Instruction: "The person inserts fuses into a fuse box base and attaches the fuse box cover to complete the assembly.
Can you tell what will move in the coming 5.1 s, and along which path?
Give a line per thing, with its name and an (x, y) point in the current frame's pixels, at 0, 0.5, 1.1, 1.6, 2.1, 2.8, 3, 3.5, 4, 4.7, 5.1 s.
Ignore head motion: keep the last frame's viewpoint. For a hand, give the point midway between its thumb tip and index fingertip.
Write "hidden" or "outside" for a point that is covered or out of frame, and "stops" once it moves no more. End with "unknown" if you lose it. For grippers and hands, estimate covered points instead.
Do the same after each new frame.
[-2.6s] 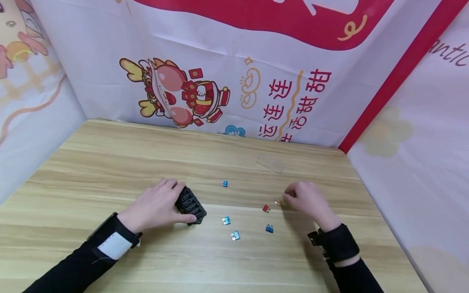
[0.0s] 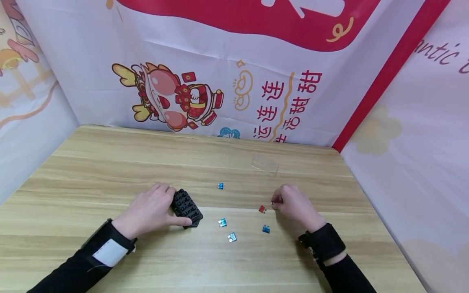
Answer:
orange blade fuse: (273, 203) (274, 203) (276, 199) (275, 192) (267, 191) (256, 190) (243, 192) (212, 204) (198, 212) (195, 214) (195, 215)
right hand: (269, 204) (270, 206) (273, 201) (270, 192) unknown

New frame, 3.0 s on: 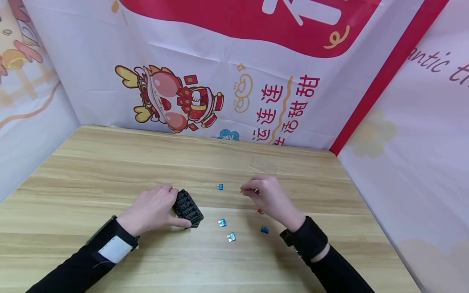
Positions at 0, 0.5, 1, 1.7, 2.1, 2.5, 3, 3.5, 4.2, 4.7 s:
orange blade fuse: (243, 191) (212, 203) (199, 210) (196, 213) (195, 214) (195, 214) (195, 214) hidden hidden hidden
right hand: (238, 192) (209, 203) (195, 209) (194, 211) (193, 212) (193, 212) (193, 211) (193, 213) stops

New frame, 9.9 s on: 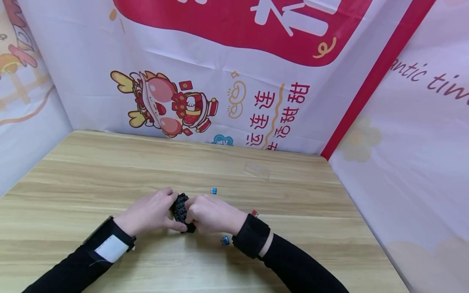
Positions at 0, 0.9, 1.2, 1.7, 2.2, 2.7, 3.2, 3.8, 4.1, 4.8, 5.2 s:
right hand: (192, 221) (194, 219) (195, 217) (194, 218) (189, 220) (188, 219) (187, 219) (205, 209) (216, 207) (230, 220) (225, 228)

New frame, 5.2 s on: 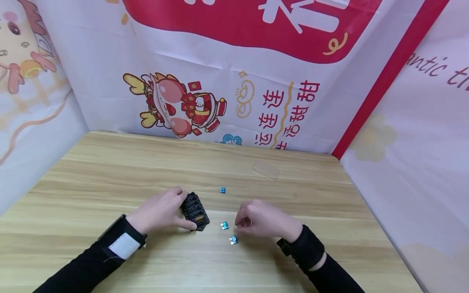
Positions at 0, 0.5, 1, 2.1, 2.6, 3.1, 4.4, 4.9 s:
blue blade fuse: (233, 240) (233, 240) (233, 240) (234, 241) (233, 241) (233, 242) (233, 242) (235, 227)
right hand: (233, 227) (231, 231) (230, 237) (230, 241) (230, 241) (230, 240) (231, 240) (231, 229)

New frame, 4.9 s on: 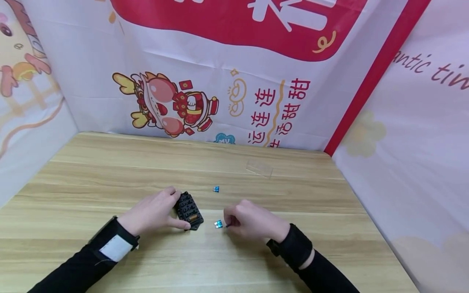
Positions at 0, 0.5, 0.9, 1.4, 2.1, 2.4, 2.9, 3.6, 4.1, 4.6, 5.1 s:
blue blade fuse: (228, 225) (226, 222) (223, 217) (220, 211) (208, 202) (203, 202) (199, 202) (195, 201) (192, 202) (187, 205) (187, 210)
right hand: (225, 227) (222, 224) (220, 219) (215, 211) (204, 202) (200, 202) (197, 201) (192, 201) (189, 201) (185, 204) (185, 209)

